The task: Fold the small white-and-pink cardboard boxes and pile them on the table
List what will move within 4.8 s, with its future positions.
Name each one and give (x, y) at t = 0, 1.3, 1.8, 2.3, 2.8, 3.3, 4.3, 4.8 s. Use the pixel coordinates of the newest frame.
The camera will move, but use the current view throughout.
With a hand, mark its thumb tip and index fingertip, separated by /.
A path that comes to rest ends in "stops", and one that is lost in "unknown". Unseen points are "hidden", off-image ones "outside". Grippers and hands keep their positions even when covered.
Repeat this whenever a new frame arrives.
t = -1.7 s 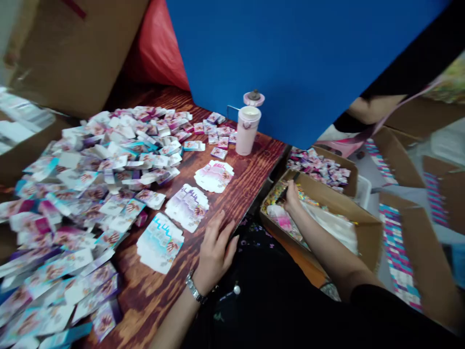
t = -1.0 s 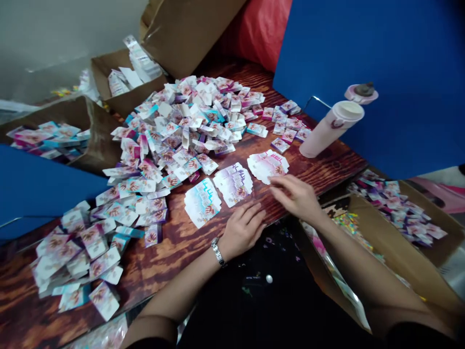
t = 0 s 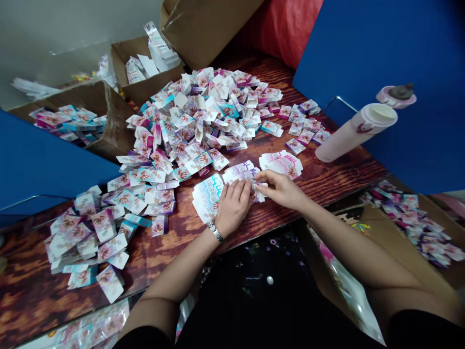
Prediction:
small white-and-purple cardboard box: hidden hidden hidden hidden hidden (247, 182) (250, 189) (253, 190)
left hand: (252, 199)/(251, 182) (254, 204)/(256, 187) (254, 202)/(253, 177) (256, 203)/(250, 177) (247, 200)/(248, 176) (237, 182)/(233, 157) (246, 201)/(245, 179) (248, 200)/(249, 182)
right hand: (258, 188)/(255, 181) (261, 191)/(257, 185) (263, 193)/(256, 188) (267, 199)/(257, 186) (255, 200)/(250, 183) (254, 194)/(254, 182) (256, 193)/(248, 181) (256, 188)/(251, 183)

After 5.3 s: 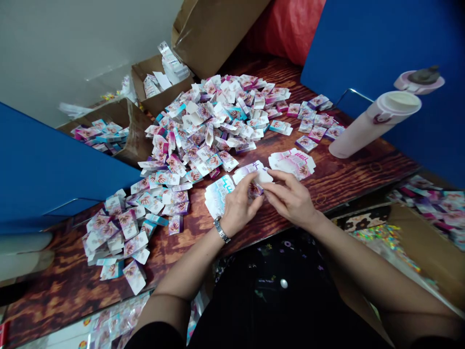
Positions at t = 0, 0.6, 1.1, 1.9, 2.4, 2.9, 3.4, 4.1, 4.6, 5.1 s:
small white-and-purple cardboard box: hidden hidden hidden (257, 182) (263, 187) (265, 184) (263, 191) (242, 167) hidden hidden
small white-and-purple cardboard box: hidden hidden hidden hidden hidden hidden hidden (256, 182) (263, 184) (262, 193)
left hand: (259, 196)/(256, 174) (258, 197)/(254, 174) (262, 196)/(255, 167) (252, 173)/(246, 149) (261, 198)/(259, 179) (264, 199)/(257, 178) (262, 201)/(264, 186) (247, 175)/(244, 150) (262, 199)/(264, 181) (263, 207)/(262, 185)
right hand: (269, 195)/(261, 188) (263, 184)/(258, 181) (268, 192)/(260, 174) (267, 190)/(266, 179) (268, 186)/(263, 179) (271, 190)/(269, 178) (270, 187)/(264, 181) (269, 188)/(263, 179) (268, 184)/(268, 182) (265, 196)/(268, 189)

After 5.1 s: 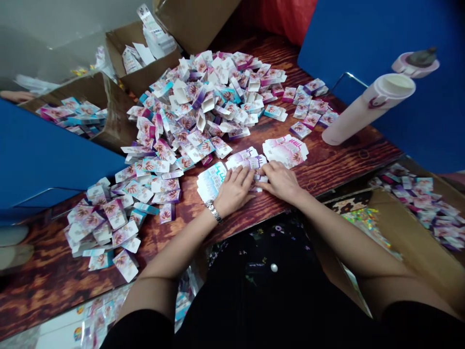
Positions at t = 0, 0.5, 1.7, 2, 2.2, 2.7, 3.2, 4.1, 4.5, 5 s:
small white-and-purple cardboard box: (255, 179) (256, 179) (254, 178) (245, 166) hidden hidden hidden hidden hidden hidden
small white-and-purple cardboard box: hidden hidden hidden hidden (248, 169) (252, 167) (255, 170) (256, 175) (256, 174) (256, 170)
left hand: (255, 194)/(255, 172) (255, 190)/(255, 171) (254, 188)/(251, 161) (242, 171)/(238, 143) (237, 146)/(215, 99) (253, 184)/(253, 167) (254, 185)/(252, 169) (253, 185)/(254, 168) (251, 185)/(253, 176) (257, 184)/(253, 162)
right hand: (258, 182)/(261, 176) (265, 181)/(256, 172) (261, 182)/(249, 173) (261, 178)/(255, 167) (259, 173)/(258, 161) (257, 176)/(257, 166) (260, 172)/(261, 165) (261, 174)/(256, 168) (259, 178)/(257, 170) (266, 178)/(263, 170)

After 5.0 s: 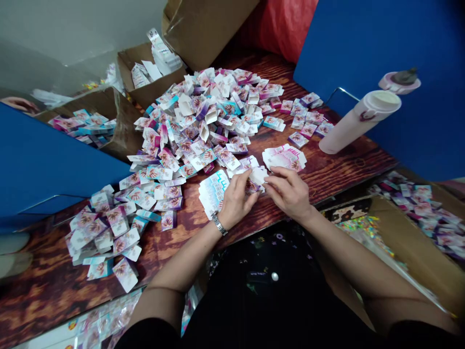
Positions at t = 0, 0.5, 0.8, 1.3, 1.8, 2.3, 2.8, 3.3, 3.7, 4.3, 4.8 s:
small white-and-purple cardboard box: (257, 178) (258, 184) (256, 184) (255, 183) (199, 109) hidden hidden hidden hidden hidden hidden
small white-and-purple cardboard box: hidden hidden hidden hidden (249, 180) (255, 183) (256, 179) (257, 181) (254, 186) (253, 189) (202, 112)
left hand: (258, 192)/(254, 170) (254, 195)/(260, 183) (255, 195)/(253, 174) (254, 193)/(253, 173) (232, 149)/(220, 118) (254, 194)/(256, 178) (255, 194)/(252, 176) (256, 195)/(256, 182) (253, 194)/(250, 170) (254, 192)/(250, 167) (238, 150)/(219, 112)
right hand: (267, 186)/(263, 179) (263, 181)/(260, 177) (261, 182)/(256, 179) (263, 185)/(255, 177) (263, 179)/(260, 171) (258, 182)/(258, 179) (261, 183)/(261, 174) (267, 179)/(260, 174) (258, 185)/(256, 181) (258, 193)/(249, 179) (258, 182)/(259, 171)

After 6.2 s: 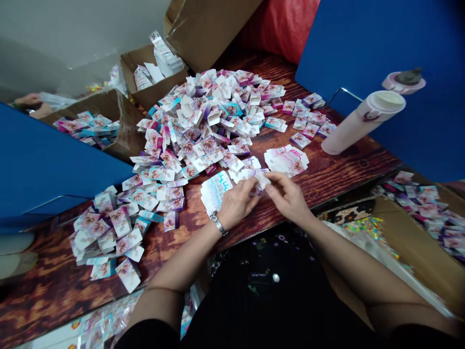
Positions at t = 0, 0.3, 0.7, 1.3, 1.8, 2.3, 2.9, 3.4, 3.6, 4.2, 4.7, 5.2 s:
small white-and-purple cardboard box: hidden hidden hidden (254, 175) (259, 181) (258, 176) (257, 183) (252, 190) hidden hidden hidden hidden
small white-and-purple cardboard box: hidden hidden hidden hidden hidden hidden hidden hidden (253, 176) (259, 180) stops
left hand: (258, 196)/(259, 182) (256, 196)/(254, 173) (255, 197)/(251, 171) (252, 183)/(250, 162) (256, 192)/(255, 175) (256, 191)/(254, 170) (255, 196)/(254, 173) (251, 194)/(249, 172) (239, 156)/(218, 122) (254, 189)/(259, 172) (255, 192)/(255, 182) (261, 195)/(259, 180)
right hand: (267, 186)/(262, 177) (261, 184)/(260, 178) (262, 195)/(251, 185) (259, 185)/(263, 174) (264, 182)/(259, 173) (266, 186)/(262, 180) (259, 183)/(257, 177) (260, 193)/(251, 182) (260, 178)/(260, 168) (262, 178)/(262, 175) (264, 185)/(261, 178) (268, 186)/(261, 176)

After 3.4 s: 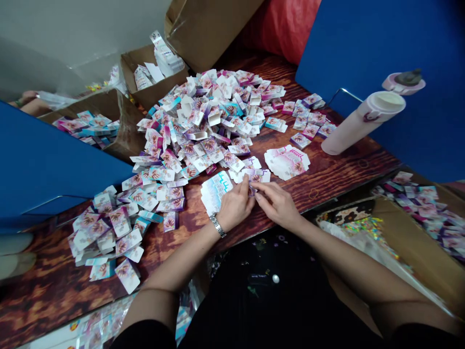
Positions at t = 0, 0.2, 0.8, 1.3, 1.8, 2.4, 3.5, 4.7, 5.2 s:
small white-and-purple cardboard box: hidden (253, 176) (259, 180) (261, 182) (261, 180) (257, 184) hidden hidden hidden
left hand: (251, 193)/(249, 172) (240, 156)/(218, 121) (254, 189)/(259, 172) (255, 192)/(255, 181) (262, 194)/(259, 180) (256, 193)/(253, 166) (258, 193)/(258, 173) (259, 195)/(256, 167) (260, 193)/(255, 165)
right hand: (260, 193)/(251, 182) (260, 178)/(260, 167) (262, 177)/(262, 175) (264, 185)/(261, 178) (268, 185)/(261, 176) (263, 187)/(251, 180) (269, 186)/(260, 174) (266, 186)/(256, 178) (267, 189)/(263, 171)

